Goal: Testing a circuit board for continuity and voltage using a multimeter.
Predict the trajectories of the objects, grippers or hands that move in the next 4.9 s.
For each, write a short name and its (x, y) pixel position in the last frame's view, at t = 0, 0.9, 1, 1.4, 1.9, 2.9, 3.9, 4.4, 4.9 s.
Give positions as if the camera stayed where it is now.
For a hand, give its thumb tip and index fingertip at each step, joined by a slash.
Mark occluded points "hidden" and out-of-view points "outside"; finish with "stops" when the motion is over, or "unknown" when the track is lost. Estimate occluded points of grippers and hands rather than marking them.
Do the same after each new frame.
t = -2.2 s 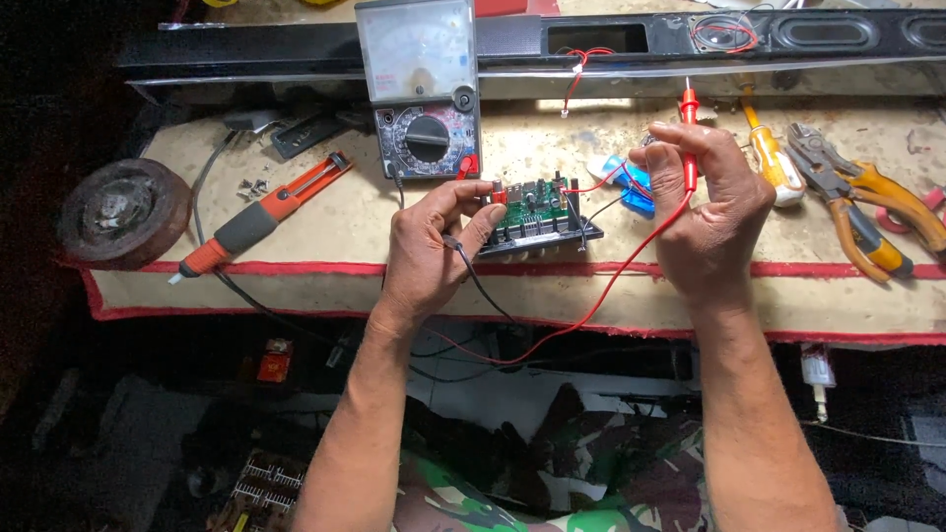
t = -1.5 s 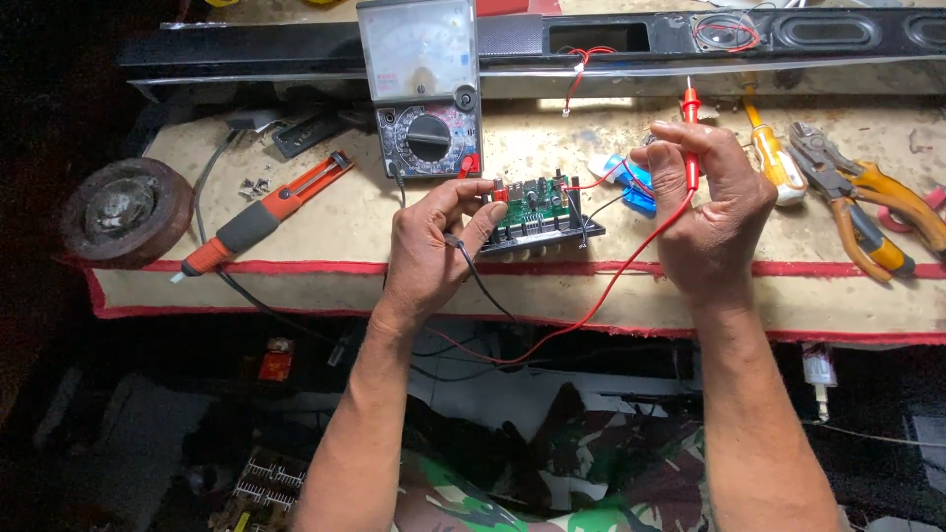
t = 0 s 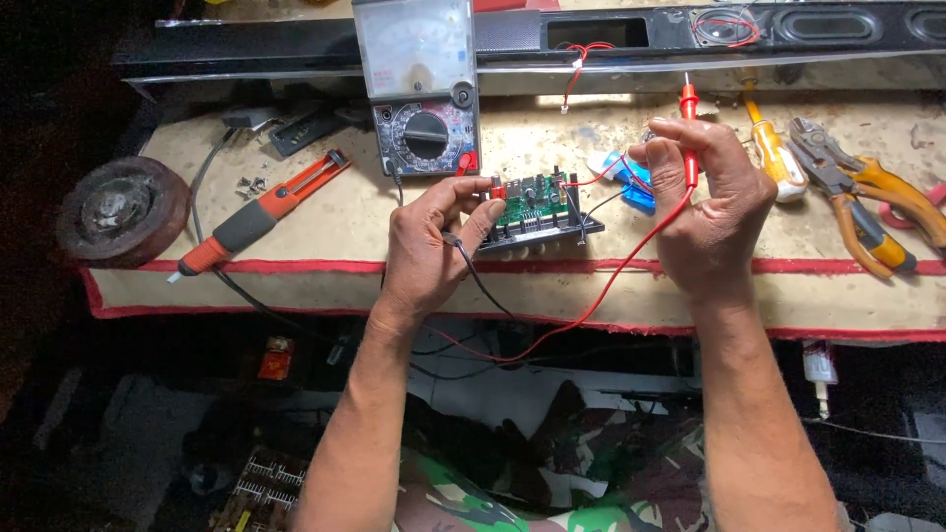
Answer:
red multimeter probe: (689, 132) (689, 132) (690, 132) (688, 132) (679, 135) (644, 147) stops
left hand: (498, 206)/(496, 186) (498, 205)/(495, 186) (498, 206)/(495, 186) (499, 206)/(494, 184) (503, 209)/(496, 185) (486, 215)/(477, 173) (496, 214)/(485, 171) (490, 210)/(491, 187) (495, 217)/(498, 199)
right hand: (655, 140)/(653, 131) (657, 140)/(652, 131) (654, 141)/(652, 132) (655, 142)/(650, 133) (641, 154)/(642, 139) (592, 181)/(600, 160) stops

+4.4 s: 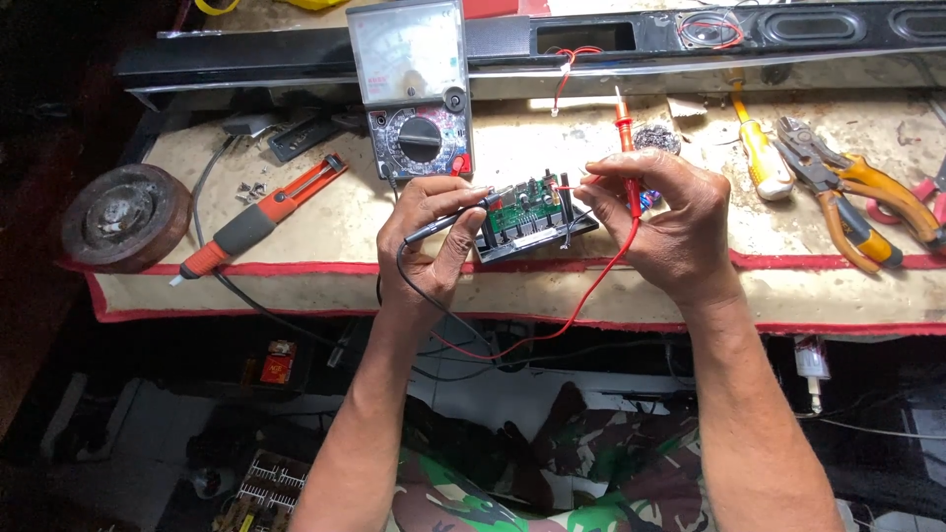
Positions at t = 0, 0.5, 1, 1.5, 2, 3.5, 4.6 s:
black multimeter probe: (443, 222) (445, 230) (448, 234) (451, 241) (451, 234) (454, 242) (454, 228)
left hand: (481, 210)/(482, 188) (485, 217)/(488, 200) (486, 221)/(488, 206) (491, 220)/(494, 205) (496, 217)/(503, 189) (490, 225)/(505, 189) (489, 204)/(502, 180)

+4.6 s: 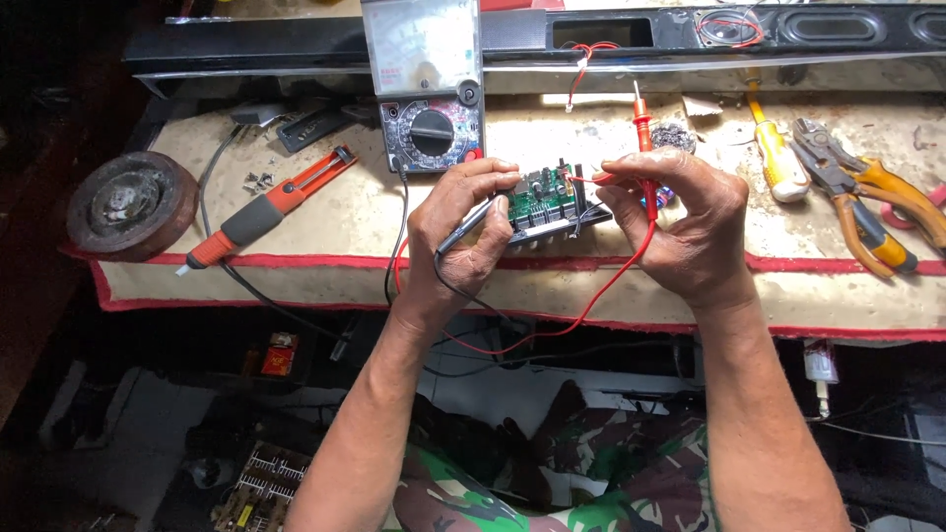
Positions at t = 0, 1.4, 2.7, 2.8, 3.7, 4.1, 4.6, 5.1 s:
red multimeter probe: (645, 148) (704, 116) (605, 215) stops
right hand: (596, 185)/(602, 166) (649, 155)/(660, 128) (594, 222)/(606, 209) (592, 220)/(602, 211) (586, 223)/(594, 213) (593, 220)/(604, 211) (584, 224)/(594, 217) (584, 221)/(597, 215)

